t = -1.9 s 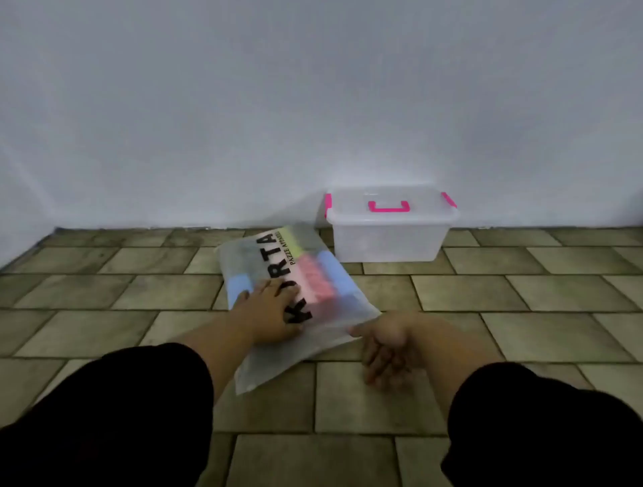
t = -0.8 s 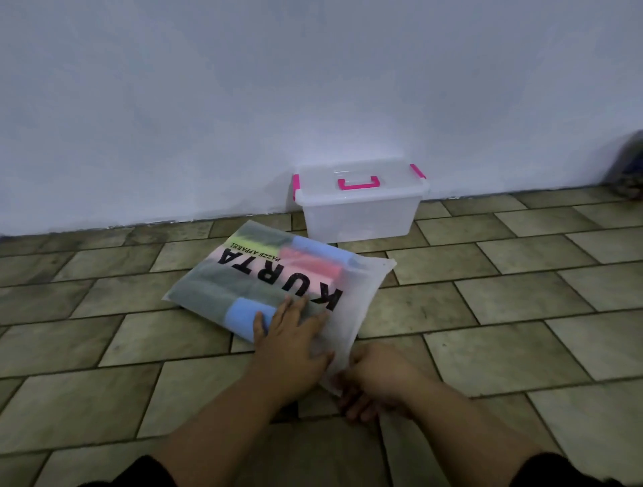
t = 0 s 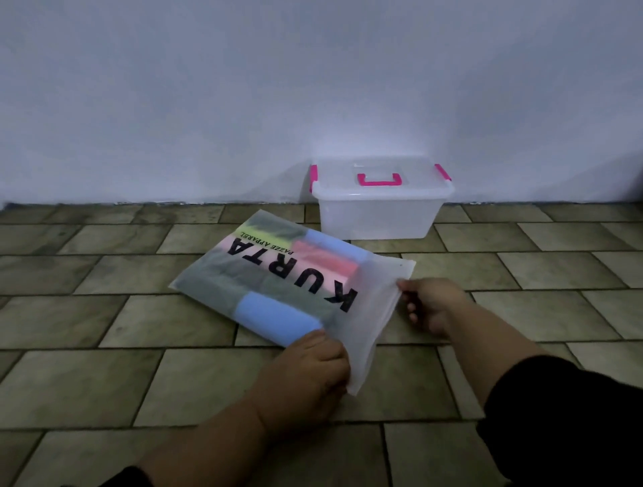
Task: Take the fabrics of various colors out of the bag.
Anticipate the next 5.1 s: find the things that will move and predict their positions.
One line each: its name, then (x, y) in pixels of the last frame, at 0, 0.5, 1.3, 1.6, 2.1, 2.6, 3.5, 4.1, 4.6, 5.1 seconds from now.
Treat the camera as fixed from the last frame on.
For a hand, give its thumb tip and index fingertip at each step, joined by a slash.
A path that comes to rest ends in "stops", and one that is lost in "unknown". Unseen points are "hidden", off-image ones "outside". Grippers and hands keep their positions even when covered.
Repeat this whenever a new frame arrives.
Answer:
translucent KURTA zip bag: (291, 289) (292, 280) (295, 279) (315, 280) (277, 288) (278, 289) (277, 290) (277, 291) (254, 291) (256, 291)
dark green fabric roll: hidden hidden (364, 245) (364, 245) (364, 245) (358, 257) (416, 259) (415, 256) (395, 238) (369, 229)
light pink fabric: (320, 278) (320, 278) (320, 278) (320, 278) (320, 278) (320, 278) (320, 278) (320, 278) (320, 278) (349, 271)
left hand: (346, 387)/(342, 389) (392, 326)/(403, 285) (314, 246)/(334, 232) (353, 260)/(359, 246) (327, 305)/(320, 249) (334, 303)/(317, 251) (342, 304)/(336, 251) (332, 302)/(326, 252) (310, 301)/(301, 251) (313, 299)/(300, 249)
right hand: (393, 284)/(399, 292) (423, 263)/(415, 270) (375, 317)/(370, 325) (410, 290)/(417, 276) (346, 293)/(354, 281) (346, 313)/(358, 292) (450, 266)/(443, 246) (431, 295)/(432, 262) (399, 264)/(415, 245) (352, 292)/(340, 265)

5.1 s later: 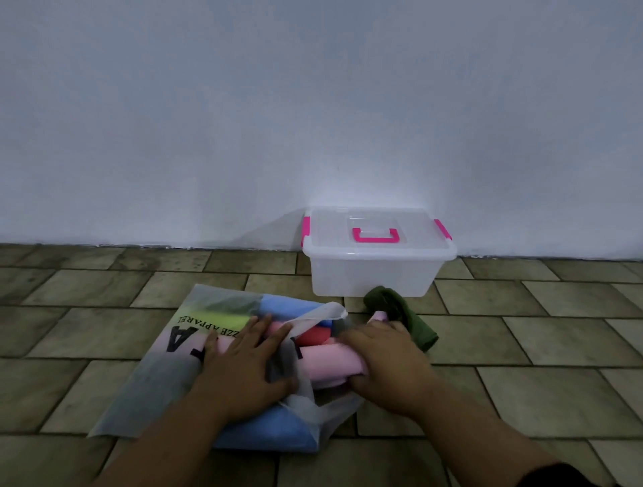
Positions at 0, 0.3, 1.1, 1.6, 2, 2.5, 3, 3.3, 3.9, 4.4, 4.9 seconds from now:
translucent KURTA zip bag: (231, 367) (236, 370) (228, 366) (234, 368) (235, 369) (246, 370) (242, 370) (240, 371) (238, 378) (237, 364) (237, 363)
light pink fabric: (337, 359) (441, 295) (430, 364) stops
coral red fabric: (306, 334) (306, 334) (311, 348) (420, 314) (402, 320) (434, 348) stops
blue fabric roll: (296, 309) (296, 309) (296, 309) (296, 309) (296, 309) (312, 331) (361, 321) (431, 308) (371, 292) stops
blue fabric roll: (268, 431) (268, 431) (268, 431) (268, 431) (268, 431) (268, 431) (268, 431) (268, 431) (268, 431) (268, 431) (315, 405)
left hand: (296, 376)/(286, 316) (300, 375)/(287, 315) (306, 365)/(289, 312) (305, 361)/(288, 312) (302, 365)/(289, 308) (301, 318)/(302, 282) (291, 329)/(286, 295) (290, 337)/(291, 300) (276, 472)/(300, 339) (290, 429)/(302, 333) (298, 406)/(294, 328)
right hand: (341, 371)/(329, 336) (435, 316)/(458, 290) (309, 370)/(309, 329) (453, 332)/(457, 322) (416, 338)/(430, 328) (320, 353)/(312, 316) (382, 340)/(386, 315) (445, 334)/(457, 314) (334, 414)/(338, 369) (333, 390)/(334, 354) (312, 426)/(309, 378)

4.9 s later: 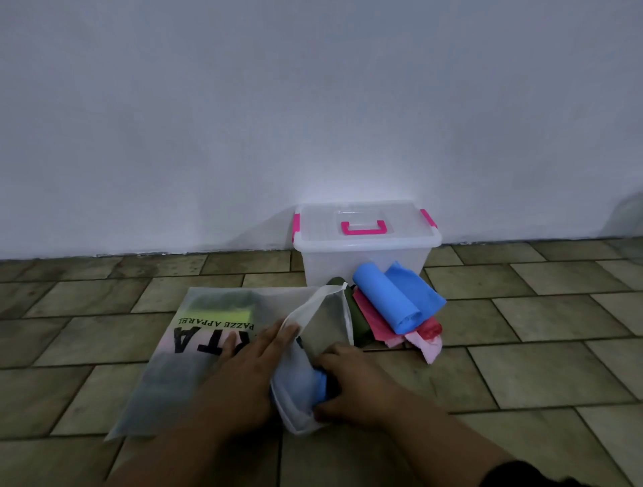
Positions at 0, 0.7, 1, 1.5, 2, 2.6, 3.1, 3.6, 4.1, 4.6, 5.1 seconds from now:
translucent KURTA zip bag: (236, 356) (239, 358) (240, 358) (238, 369) (253, 364) (217, 353) (193, 357) (170, 368) (150, 382) (154, 372) (166, 372)
blue fabric roll: (309, 387) (380, 313) (395, 300) (389, 301) stops
lime yellow fabric roll: (213, 318) (213, 318) (213, 318) (213, 318) (213, 318) (213, 318) (213, 318) (213, 318) (194, 339) (228, 334) (294, 318)
left hand: (297, 394)/(288, 319) (300, 372)/(289, 320) (303, 376)/(292, 323) (306, 398)/(298, 340) (177, 328)/(175, 340) (159, 242)/(162, 265) (112, 320)/(85, 326) (217, 350)/(206, 318) (221, 375)/(207, 328) (227, 360)/(218, 307) (228, 357)/(217, 308)
right hand: (312, 412)/(306, 367) (410, 321)/(419, 294) (412, 316)/(426, 299) (362, 401)/(382, 358) (355, 416)/(380, 367) (356, 417)/(380, 367) (356, 417)/(381, 366) (314, 400)/(326, 351) (236, 345)/(242, 328) (242, 350)/(249, 326) (311, 355)/(316, 336)

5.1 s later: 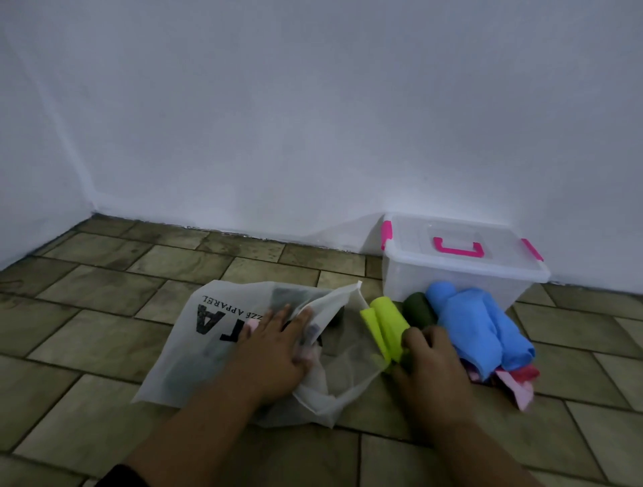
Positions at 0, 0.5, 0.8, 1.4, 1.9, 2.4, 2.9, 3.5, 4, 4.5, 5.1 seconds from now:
translucent KURTA zip bag: (256, 351) (253, 353) (249, 348) (257, 355) (267, 357) (276, 361) (297, 365) (294, 344) (272, 356) (249, 354) (268, 350)
lime yellow fabric roll: (387, 327) (394, 358) stops
dark green fabric roll: (306, 306) (306, 306) (323, 310) (333, 328) (367, 320) (406, 307) (424, 324) stops
light pink fabric roll: (255, 327) (255, 327) (255, 327) (255, 327) (255, 327) (255, 327) (255, 327) (255, 327) (289, 337) (334, 349) (455, 402)
left hand: (312, 350)/(308, 300) (329, 321)/(323, 267) (304, 304)/(306, 266) (313, 306)/(304, 283) (306, 313)/(295, 291) (321, 330)/(300, 299) (229, 298)/(231, 304) (219, 234)/(217, 236) (392, 373)/(353, 279) (312, 339)/(307, 314) (323, 335)/(304, 301)
right hand: (395, 369)/(404, 351) (342, 341)/(329, 326) (334, 319)/(327, 299) (331, 350)/(346, 328) (383, 339)/(381, 305) (413, 335)/(428, 316) (349, 432)/(390, 378) (354, 442)/(385, 386) (351, 444)/(384, 382) (335, 366)/(335, 326) (461, 461)/(463, 410)

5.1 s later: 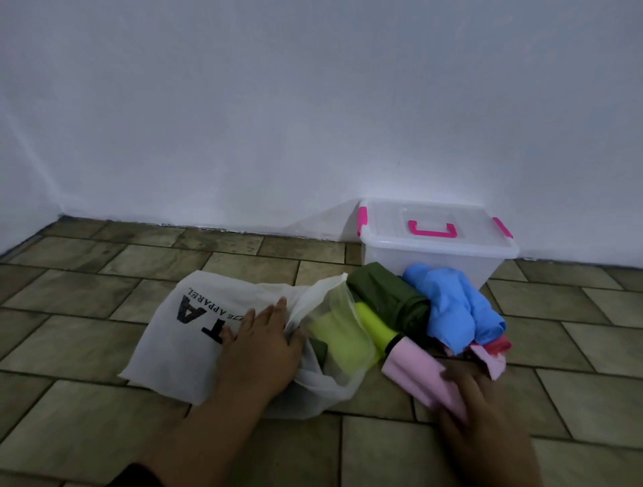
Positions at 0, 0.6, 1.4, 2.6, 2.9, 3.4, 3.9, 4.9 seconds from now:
translucent KURTA zip bag: (246, 341) (239, 340) (265, 334) (248, 337) (220, 308) (270, 265) (262, 263) (262, 263)
light pink fabric roll: (425, 377) (443, 411) (443, 411) (443, 411) (443, 411) (443, 411) (393, 392) (349, 387)
dark green fabric roll: (315, 352) (307, 354) (458, 376) (454, 378) (454, 378) (454, 378) (429, 391) (393, 393)
dark green fabric roll: hidden hidden (301, 373) (366, 360) (456, 332) (402, 319) (392, 322) (392, 322)
left hand: (301, 323)/(282, 291) (279, 361)/(268, 308) (303, 359)/(281, 304) (287, 362)/(254, 311) (276, 310)/(227, 293) (345, 265)/(333, 248) (411, 384)/(354, 336) (365, 197)/(344, 189)
right hand: (439, 432)/(439, 385) (309, 366)/(305, 332) (480, 413)/(485, 392) (397, 375)/(392, 343) (470, 376)/(483, 347) (395, 364)/(406, 329) (402, 395)/(403, 356) (466, 299)/(460, 301)

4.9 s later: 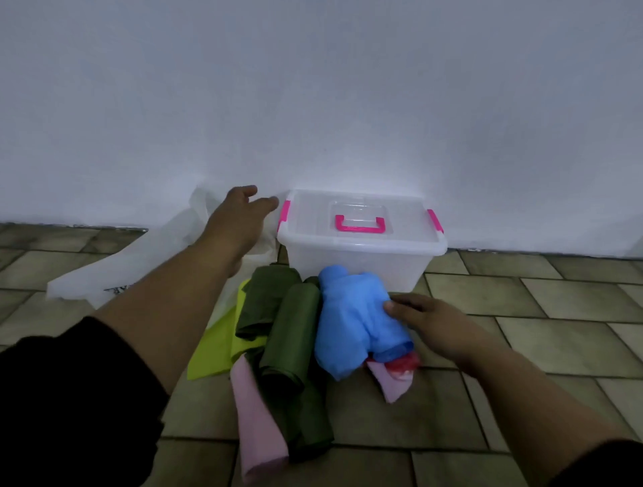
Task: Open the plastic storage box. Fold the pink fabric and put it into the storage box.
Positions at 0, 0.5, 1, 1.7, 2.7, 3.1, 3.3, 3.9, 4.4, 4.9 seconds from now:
light pink fabric roll: (256, 420) (256, 420) (256, 420) (256, 420) (256, 420) (256, 420) (256, 420) (298, 400) (275, 416) (263, 443)
dark green fabric roll: (303, 417) (303, 417) (303, 417) (303, 417) (303, 417) (303, 417) (300, 412) (322, 384) (336, 401) (336, 401)
clear box lid with pink handle: (361, 221) (361, 221) (361, 221) (406, 155) (463, 305) (465, 314) stops
left hand: (272, 192)/(255, 183) (289, 203)/(275, 217) (269, 193)/(257, 187) (304, 234)/(274, 211) (306, 236)/(269, 212) (245, 333)/(232, 294) (229, 467)/(218, 398) (230, 478)/(216, 402) (244, 471)/outside (220, 379)/(227, 367)
right hand: (384, 304)/(384, 303) (419, 216)/(427, 228) (436, 206)/(443, 215) (455, 182)/(462, 179) (421, 319)/(424, 313) (416, 363)/(415, 360) (289, 472)/(309, 469) (313, 440)/(327, 391) (257, 477)/(288, 422) outside/(264, 443)

